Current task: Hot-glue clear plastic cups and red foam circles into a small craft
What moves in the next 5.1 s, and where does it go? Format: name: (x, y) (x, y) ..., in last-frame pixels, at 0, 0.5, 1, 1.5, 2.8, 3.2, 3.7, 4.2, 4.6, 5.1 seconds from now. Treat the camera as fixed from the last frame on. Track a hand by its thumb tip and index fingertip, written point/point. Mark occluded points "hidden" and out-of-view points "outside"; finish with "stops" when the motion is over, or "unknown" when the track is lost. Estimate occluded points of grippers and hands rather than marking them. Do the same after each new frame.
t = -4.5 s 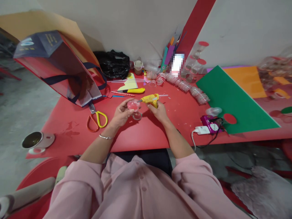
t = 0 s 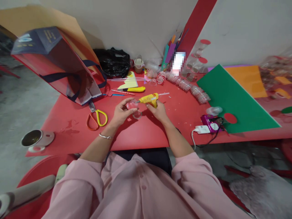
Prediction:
left hand: (137, 110)/(133, 99) (137, 109)/(133, 100) (132, 102)/(134, 98) (133, 103)/(134, 97) (132, 104)/(131, 95) (132, 103)/(130, 95) (132, 103)/(129, 94) (133, 104)/(132, 96) (133, 104)/(130, 95) (133, 104)/(129, 95)

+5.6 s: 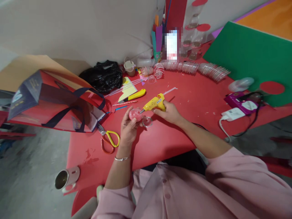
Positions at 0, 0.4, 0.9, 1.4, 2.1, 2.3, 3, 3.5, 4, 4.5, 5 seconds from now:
small clear plastic cup: (136, 115) (136, 117) (138, 120) (139, 123) (138, 120) (137, 120) (136, 118) (137, 116) (137, 117) (137, 115) (136, 115)
left hand: (137, 118)/(132, 107) (135, 117)/(135, 108) (133, 116)/(140, 112) (135, 116)/(146, 118) (134, 118)/(140, 112) (135, 118)/(138, 111) (137, 120)/(136, 110) (136, 118)/(135, 109) (135, 119)/(136, 109) (139, 122)/(133, 110) (141, 121)/(131, 111)

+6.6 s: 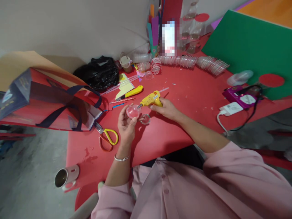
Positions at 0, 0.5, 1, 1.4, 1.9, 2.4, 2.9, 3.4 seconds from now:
small clear plastic cup: (133, 112) (134, 113) (134, 115) (135, 118) (136, 120) (135, 119) (135, 115) (135, 113)
left hand: (136, 117)/(129, 106) (130, 115)/(133, 107) (125, 111)/(137, 112) (126, 109)/(142, 114) (129, 110)/(143, 119) (126, 109)/(140, 116) (129, 114)/(136, 110) (139, 120)/(133, 108)

